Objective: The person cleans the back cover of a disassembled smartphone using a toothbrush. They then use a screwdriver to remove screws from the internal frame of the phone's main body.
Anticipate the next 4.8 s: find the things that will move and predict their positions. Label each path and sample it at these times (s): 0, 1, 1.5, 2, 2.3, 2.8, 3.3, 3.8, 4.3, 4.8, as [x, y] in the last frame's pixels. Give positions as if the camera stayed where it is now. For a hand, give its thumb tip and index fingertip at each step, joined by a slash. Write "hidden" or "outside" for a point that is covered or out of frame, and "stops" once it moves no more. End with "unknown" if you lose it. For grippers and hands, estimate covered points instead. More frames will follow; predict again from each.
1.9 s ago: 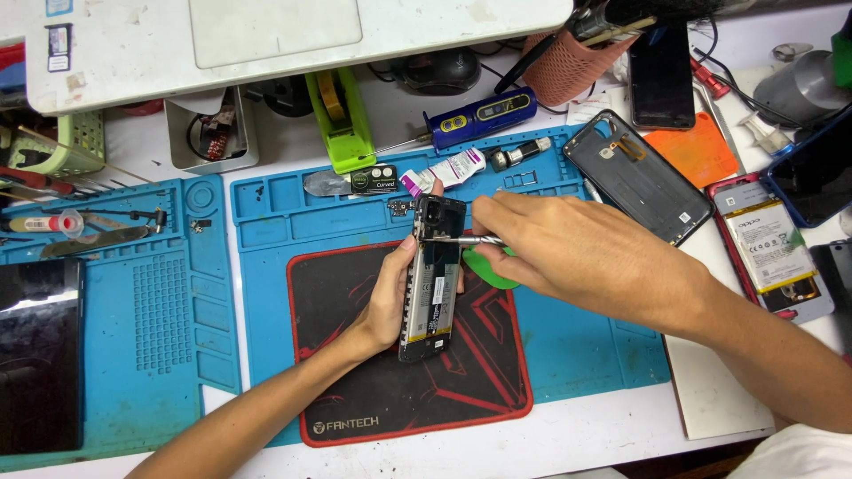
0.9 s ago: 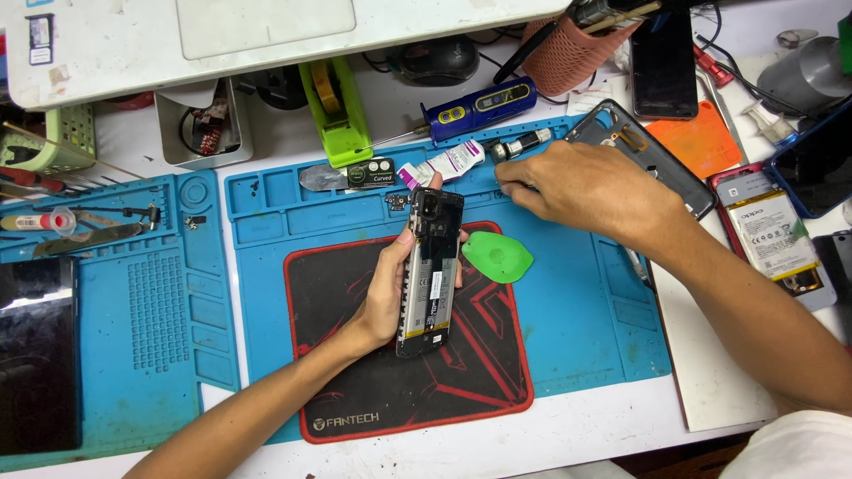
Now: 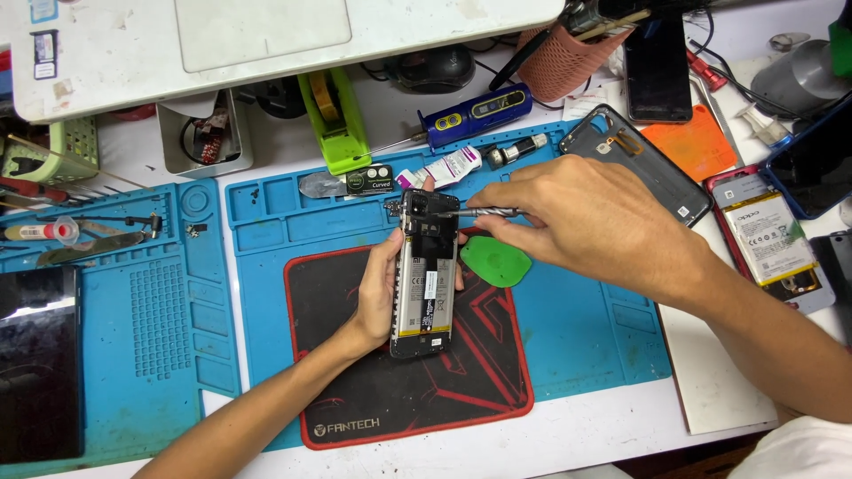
silver precision screwdriver: [495, 212] [498, 219] [493, 218] [495, 198] [497, 187] [499, 168] [504, 196] [506, 194] [489, 202] [502, 204]
left hand: [398, 230]/[466, 239] [407, 236]/[466, 244] [407, 235]/[441, 203] [405, 232]/[459, 213] [402, 237]/[450, 211] [403, 230]/[435, 188] [400, 228]/[427, 181] [402, 229]/[462, 226] [406, 230]/[469, 243] [407, 233]/[468, 244]
right hand: [483, 225]/[478, 211] [479, 235]/[502, 211] [493, 232]/[504, 222] [523, 199]/[515, 196] [511, 195]/[508, 198] [522, 185]/[494, 164] [482, 210]/[483, 191] [485, 202]/[492, 194] [488, 208]/[524, 196] [488, 213]/[521, 200]

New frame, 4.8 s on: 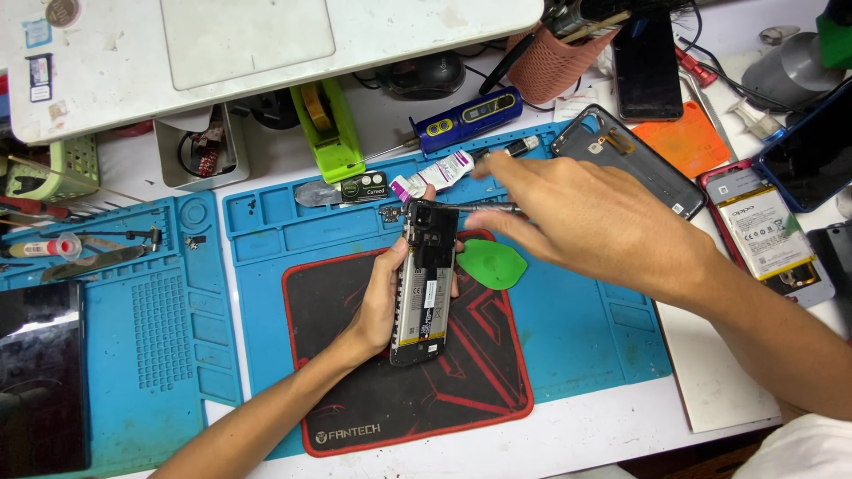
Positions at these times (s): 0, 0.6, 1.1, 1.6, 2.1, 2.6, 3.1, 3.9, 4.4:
silver precision screwdriver: [493, 208] [492, 204] [497, 201] [501, 198] [506, 195] [506, 197] [503, 206] [506, 209] hidden
left hand: [401, 239]/[462, 248] [401, 240]/[461, 242] [398, 236]/[452, 218] [397, 236]/[450, 216] [388, 232]/[451, 229] [389, 232]/[451, 228] [395, 236]/[461, 241] [398, 239]/[460, 242] [396, 235]/[459, 233]
right hand: [478, 217]/[511, 204] [504, 220]/[513, 206] [513, 197]/[522, 203] [514, 182]/[506, 176] [492, 205]/[490, 191] [489, 207]/[489, 201] [484, 236]/[497, 179] [497, 224]/[514, 216] [507, 199]/[507, 196]

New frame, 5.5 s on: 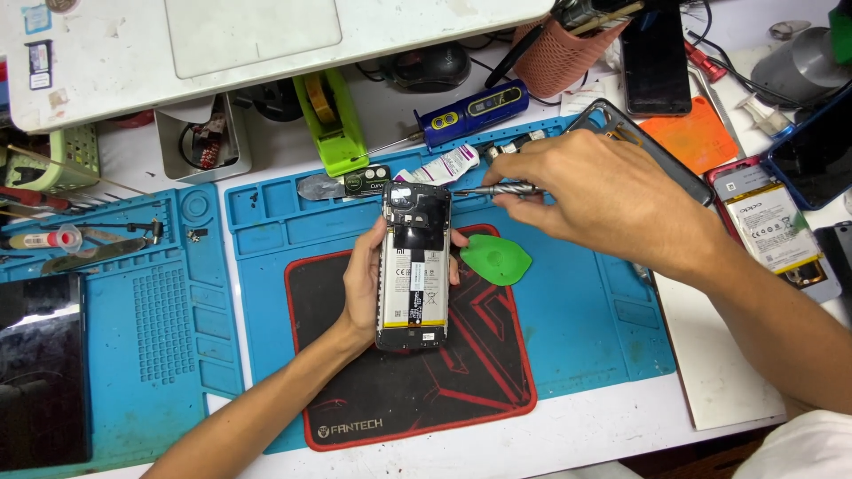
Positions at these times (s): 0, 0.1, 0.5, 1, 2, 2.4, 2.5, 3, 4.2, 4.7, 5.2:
opened smartphone with exposed battery: [414, 266] [414, 266] [416, 268] [423, 273] [422, 270] [421, 270] [421, 270] [421, 271] [423, 272] [431, 275] [440, 278]
silver precision screwdriver: [513, 189] [513, 191] [513, 188] [514, 198] [516, 192] hidden hidden hidden [494, 191] [503, 193] [490, 199]
left hand: [384, 218]/[451, 225] [385, 219]/[451, 227] [389, 221]/[455, 228] [401, 229]/[466, 248] [394, 226]/[460, 234] [389, 219]/[463, 225] [388, 218]/[465, 225] [388, 221]/[465, 227] [396, 229]/[421, 175] [412, 235]/[424, 178] [423, 238]/[426, 178]
right hand: [500, 201]/[495, 187] [497, 203]/[490, 186] [497, 200]/[490, 183] [503, 217]/[521, 183] [520, 207]/[528, 192] [515, 185]/[520, 187] [518, 190]/[522, 196] [511, 190]/[510, 194] [477, 203]/[469, 186] [485, 192]/[512, 204] [498, 212]/[524, 197]

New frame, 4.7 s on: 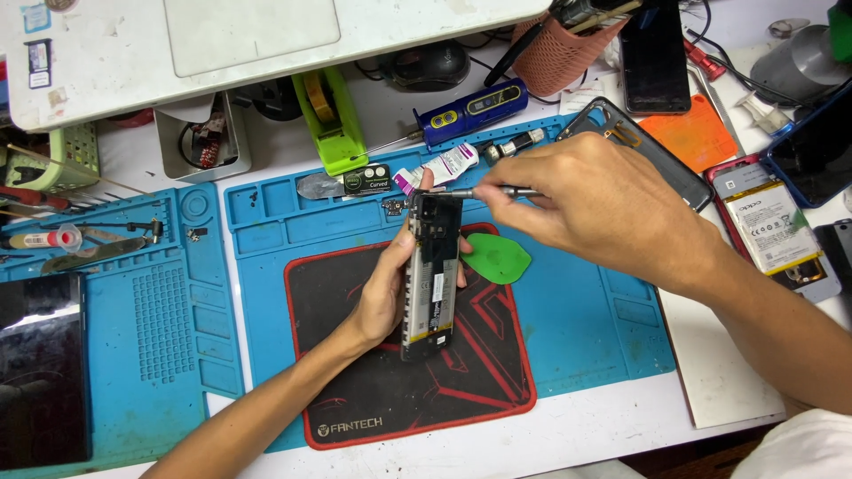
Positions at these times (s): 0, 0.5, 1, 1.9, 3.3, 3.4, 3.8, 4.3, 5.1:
silver precision screwdriver: [503, 192] [490, 197] [501, 198] [511, 193] [475, 212] [476, 213] [468, 216] [486, 220] [490, 214]
left hand: [411, 234]/[424, 176] [423, 237]/[426, 177] [420, 236]/[425, 176] [396, 227]/[457, 213] [400, 230]/[437, 189] [402, 230]/[457, 227] [406, 229]/[465, 248] stops
right hand: [485, 190]/[512, 202] [497, 210]/[524, 195] [488, 216]/[500, 193] [511, 198]/[512, 202] [477, 228]/[463, 204] [472, 230]/[463, 202] [480, 233]/[459, 202] [474, 251]/[491, 197] [481, 234]/[501, 214]

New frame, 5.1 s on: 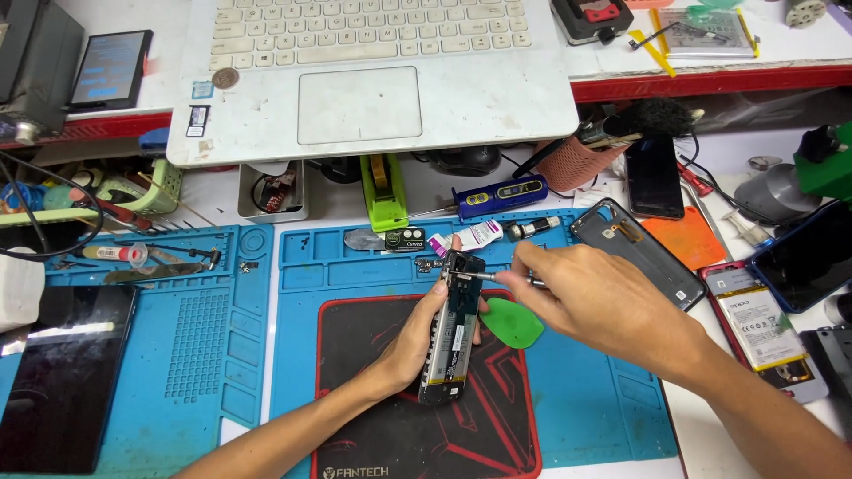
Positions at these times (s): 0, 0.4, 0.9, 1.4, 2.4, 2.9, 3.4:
opened smartphone with exposed battery: [451, 327] [451, 327] [447, 324] [449, 326] [441, 317] stops
silver precision screwdriver: [514, 279] [514, 279] hidden hidden [479, 282] [469, 290] [472, 295]
left hand: [441, 283]/[487, 309] [441, 282]/[488, 312] [437, 288]/[475, 286] [435, 278]/[482, 285] [411, 273]/[452, 273] [421, 265]/[473, 276] [419, 263]/[472, 278]
right hand: [505, 295]/[523, 281] [505, 293]/[521, 281] [530, 267]/[523, 269] [524, 266]/[522, 270] [470, 314]/[468, 263] [478, 296]/[464, 273] [482, 297]/[460, 272]

